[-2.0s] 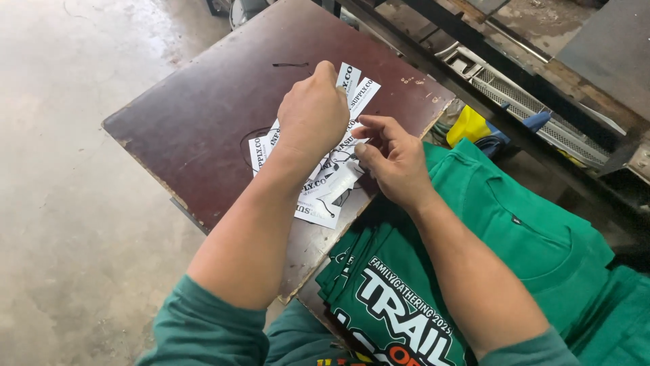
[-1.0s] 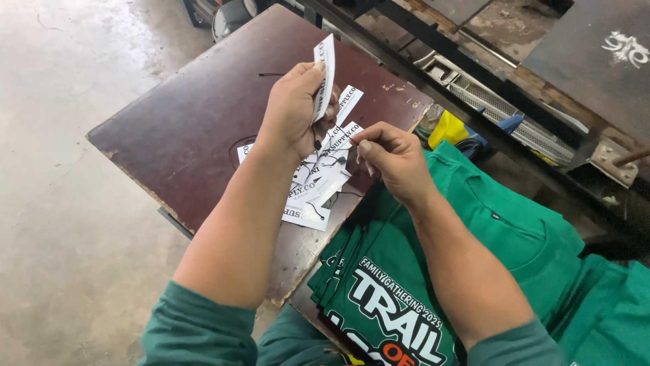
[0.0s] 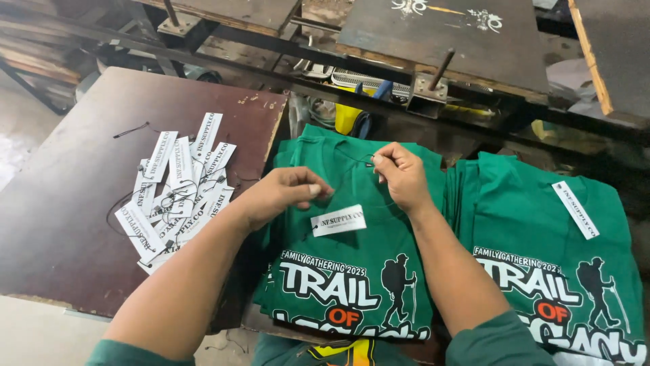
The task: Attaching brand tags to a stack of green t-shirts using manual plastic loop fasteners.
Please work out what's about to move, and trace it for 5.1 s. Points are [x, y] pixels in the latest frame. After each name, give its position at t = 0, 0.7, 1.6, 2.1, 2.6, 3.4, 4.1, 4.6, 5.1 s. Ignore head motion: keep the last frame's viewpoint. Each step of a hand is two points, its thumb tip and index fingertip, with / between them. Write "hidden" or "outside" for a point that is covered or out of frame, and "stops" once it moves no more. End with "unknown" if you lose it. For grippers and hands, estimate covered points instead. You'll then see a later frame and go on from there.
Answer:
white brand tag with black loop cord: [338, 221] [347, 232] stops
left hand: [320, 189]/[329, 189] [360, 164]/[359, 164] [364, 162]/[357, 162] [364, 161]/[360, 164] [359, 153]/[358, 157] stops

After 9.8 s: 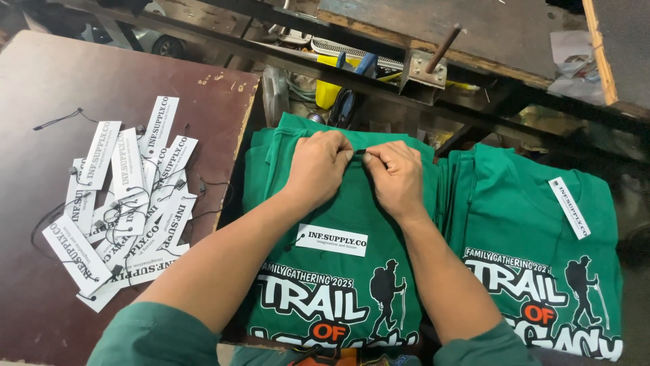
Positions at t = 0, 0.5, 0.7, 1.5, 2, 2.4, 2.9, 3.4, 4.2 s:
right hand: [367, 154]/[365, 159] [365, 155]/[364, 161] [365, 155]/[365, 161] [363, 153]/[362, 144] [355, 155]/[359, 156] [348, 157]/[354, 160] [351, 158]/[359, 156] [361, 156]/[362, 159] [360, 156]/[361, 158]

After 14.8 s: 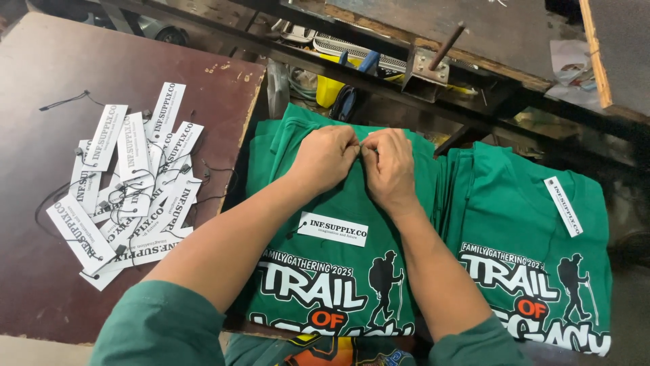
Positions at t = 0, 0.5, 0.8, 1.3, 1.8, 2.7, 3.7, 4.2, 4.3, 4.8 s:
white brand tag with black loop cord: [333, 229] [333, 229] [333, 229] [333, 229] [333, 229] [335, 229] [361, 176] stops
left hand: [355, 147]/[348, 148] [360, 148]/[357, 147] [358, 145]/[351, 149] [357, 144]/[350, 147] [360, 145]/[350, 147] [343, 146]/[348, 145] [349, 117]/[352, 112] [443, 288]/[442, 244] [432, 328]/[435, 276] [423, 333]/[429, 290]
right hand: [362, 144]/[366, 151] [369, 146]/[373, 156] [366, 148]/[370, 158] [369, 148]/[367, 149] [365, 146]/[367, 155] [424, 140]/[417, 142] [474, 172]/[469, 173] [494, 188]/[490, 177] [485, 193]/[485, 181] [434, 181]/[432, 183]

